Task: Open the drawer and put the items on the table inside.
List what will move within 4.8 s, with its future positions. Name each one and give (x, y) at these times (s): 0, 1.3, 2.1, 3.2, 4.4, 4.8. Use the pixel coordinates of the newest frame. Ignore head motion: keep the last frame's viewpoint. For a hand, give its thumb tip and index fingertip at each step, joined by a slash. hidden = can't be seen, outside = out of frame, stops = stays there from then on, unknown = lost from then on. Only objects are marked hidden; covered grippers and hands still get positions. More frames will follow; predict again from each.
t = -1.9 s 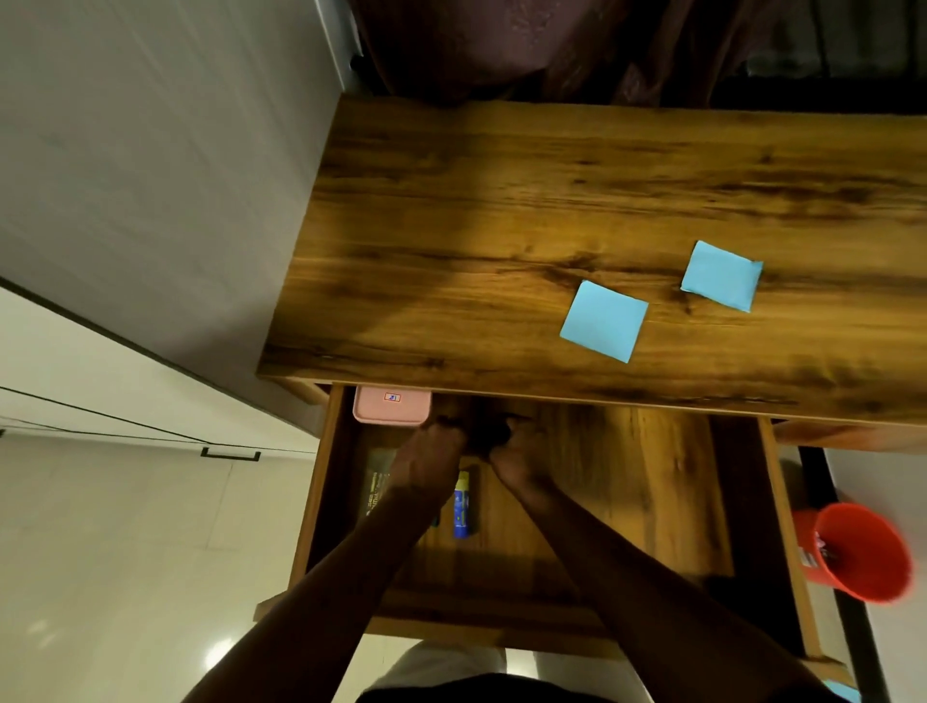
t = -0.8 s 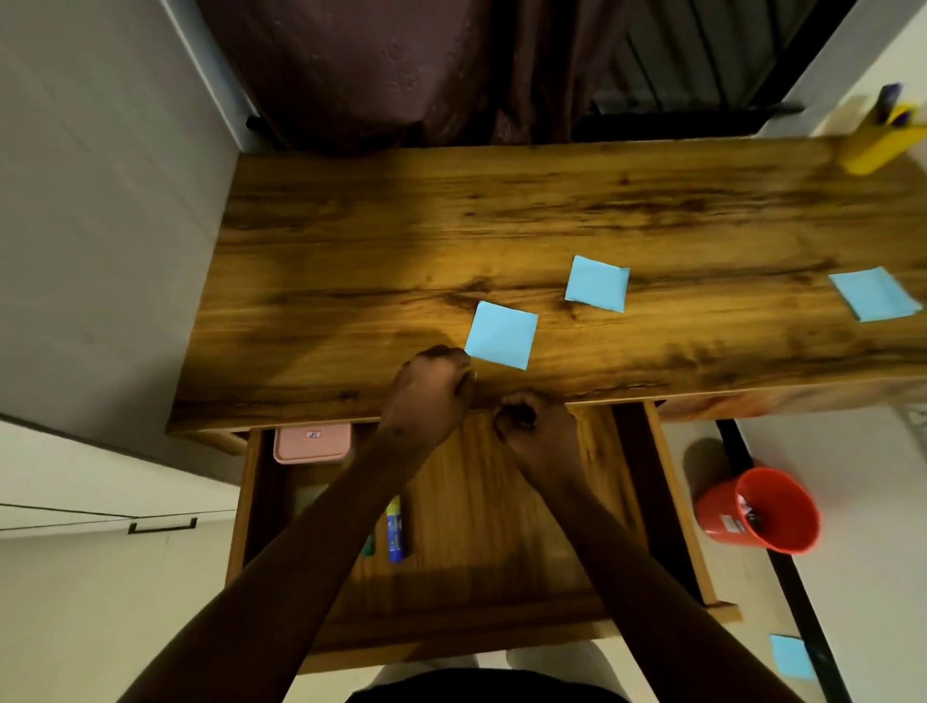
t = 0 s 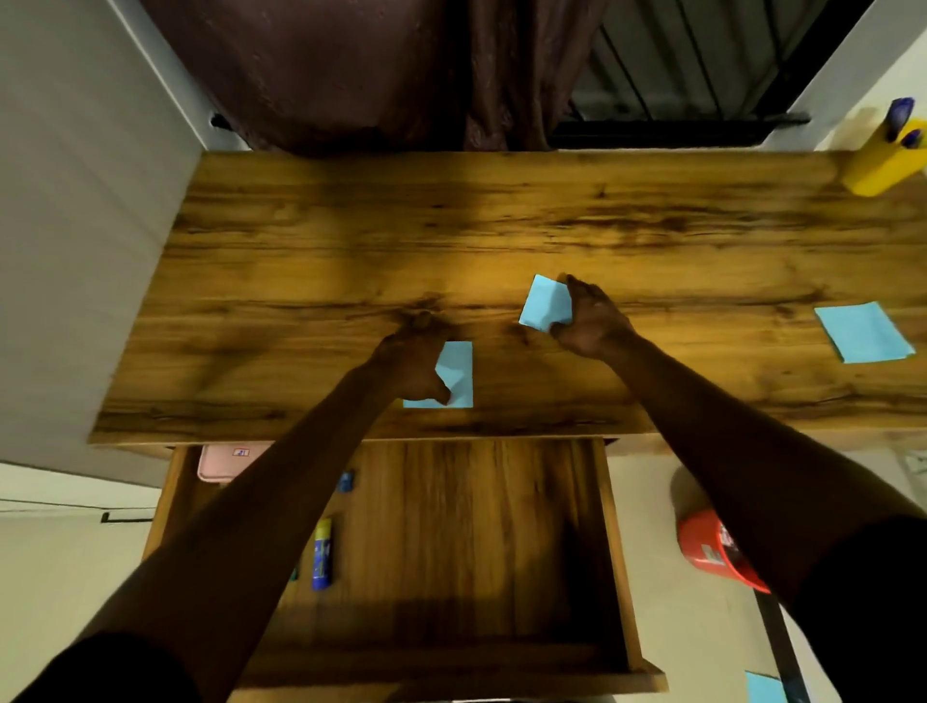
blue sticky note pad: (442, 375) (483, 541) (498, 597) (510, 599) stops
blue sticky note pad: (547, 304) (551, 553) (558, 605) (572, 600) stops
blue sticky note pad: (863, 332) (863, 332) (863, 332) (863, 332) (814, 351) (658, 469)
left hand: (450, 400)/(450, 330) (473, 554)/(479, 495) (480, 602)/(496, 547) (761, 423)/(747, 401) (799, 348)/(792, 330) (635, 484)/(631, 454)
right hand: (550, 331)/(571, 277) (556, 543)/(551, 504) (556, 573)/(540, 544) (832, 438)/(831, 431) (855, 351)/(850, 346) (679, 463)/(667, 447)

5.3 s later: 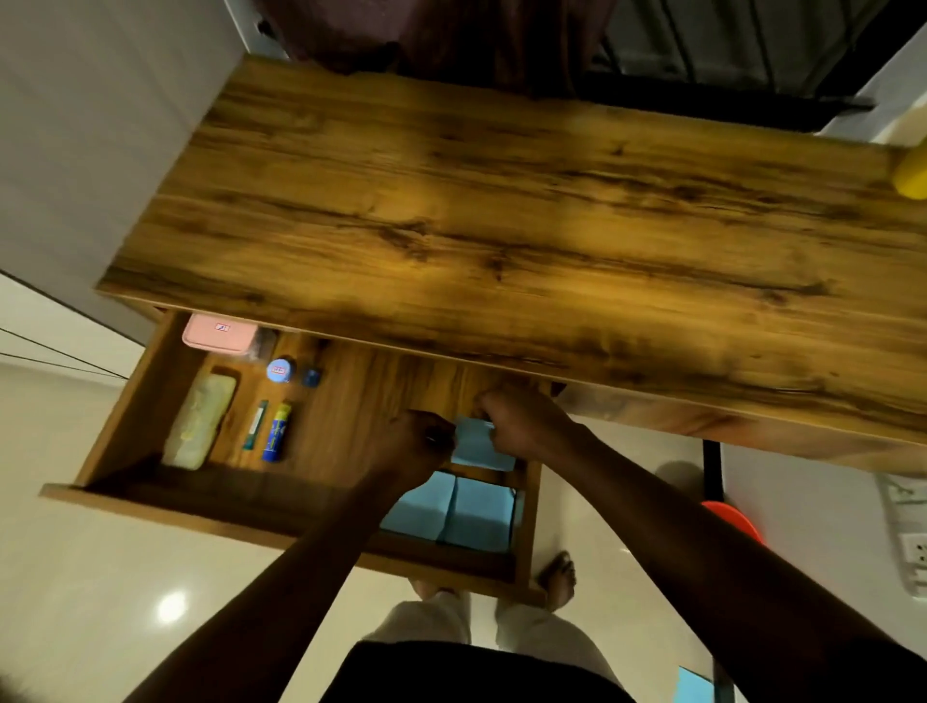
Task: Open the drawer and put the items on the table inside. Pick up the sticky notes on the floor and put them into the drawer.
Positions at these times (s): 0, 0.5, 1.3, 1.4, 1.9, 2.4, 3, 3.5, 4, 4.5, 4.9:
left hand: (451, 441)/(455, 440) (459, 443)/(456, 440) (653, 512)/(657, 507) (693, 551)/(697, 546) outside outside outside outside outside outside outside
right hand: (496, 434)/(486, 423) (489, 425)/(486, 408) (725, 564)/(717, 558) (772, 622)/(764, 613) outside outside outside outside outside outside outside

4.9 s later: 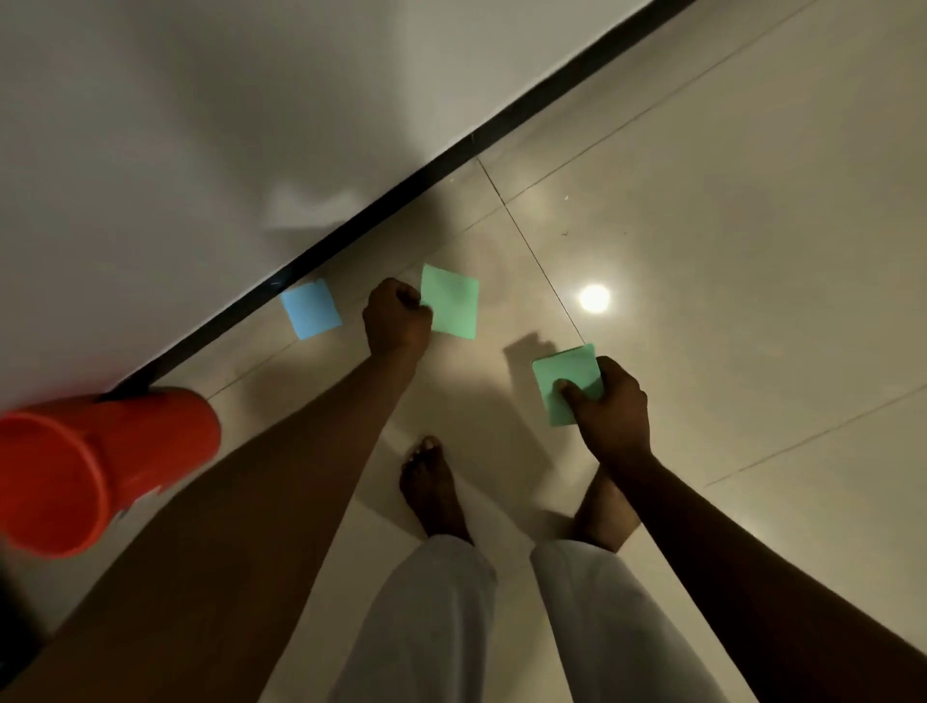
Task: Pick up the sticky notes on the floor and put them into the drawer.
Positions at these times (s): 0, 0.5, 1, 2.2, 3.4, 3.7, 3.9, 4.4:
green sticky note pad: (449, 302) outside hidden hidden outside outside outside outside
green sticky note pad: (568, 384) (640, 542) hidden hidden outside outside outside outside
left hand: (425, 316)/(419, 305) outside unknown
right hand: (568, 383)/(577, 382) outside unknown

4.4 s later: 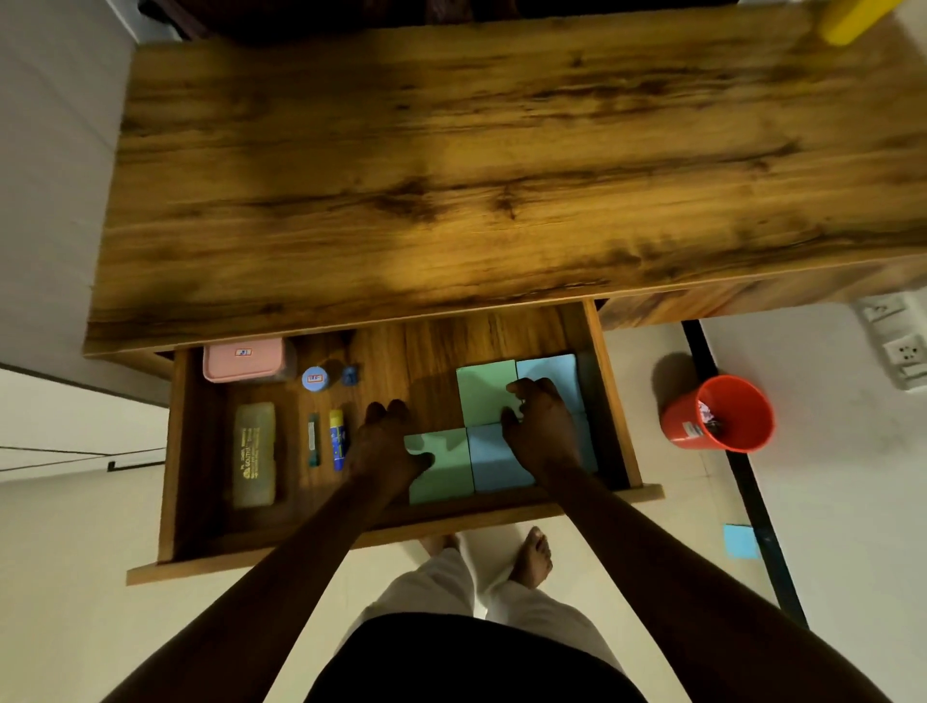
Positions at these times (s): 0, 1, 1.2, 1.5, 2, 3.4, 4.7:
blue sticky note pad: (742, 541) (742, 541) (742, 541) (742, 541) (742, 541) (838, 543) (621, 496)
left hand: (433, 456)/(406, 414) outside outside (902, 577)/(890, 553) (773, 553)/(764, 541) (803, 537)/(795, 527) (552, 498)/(543, 483)
right hand: (505, 411)/(512, 385) outside outside outside (790, 565)/(796, 568) (840, 559)/(837, 558) (642, 473)/(641, 455)

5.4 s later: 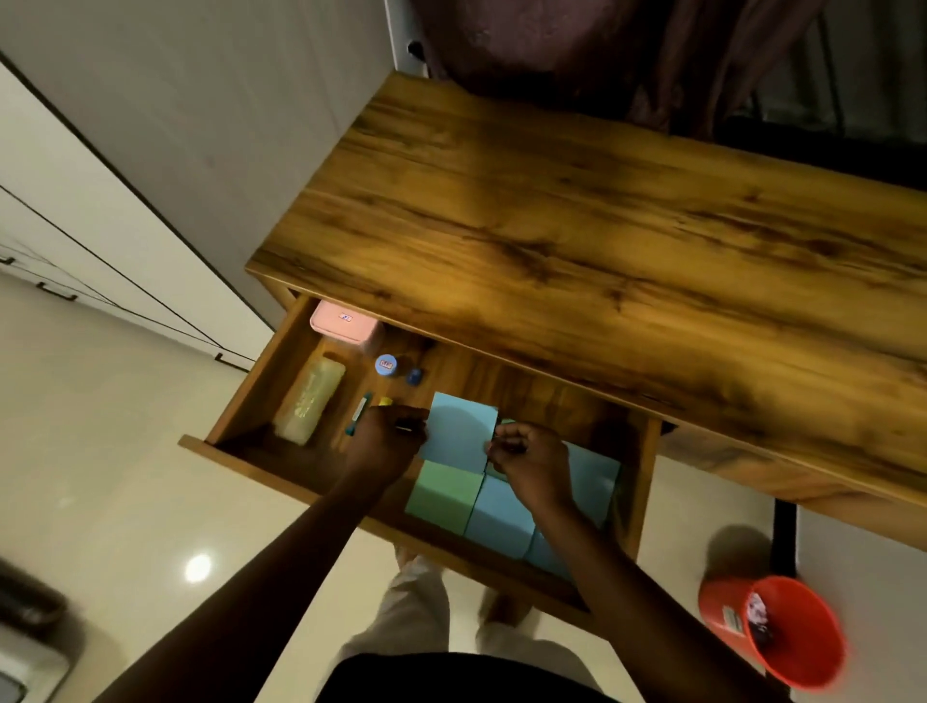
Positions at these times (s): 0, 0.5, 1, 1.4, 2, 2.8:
wooden drawer: (432, 449) (432, 449) (432, 449) (432, 449) (454, 417) (475, 376)
left hand: (425, 429)/(425, 418) (422, 436)/(436, 423) (424, 437)/(437, 417) (386, 517)/(400, 497) (393, 531)/(404, 508) (444, 389)/(460, 318)
right hand: (486, 444)/(493, 434) (486, 451)/(487, 442) (490, 466)/(493, 452) (444, 540)/(454, 518) (464, 560)/(457, 529) (511, 412)/(526, 356)

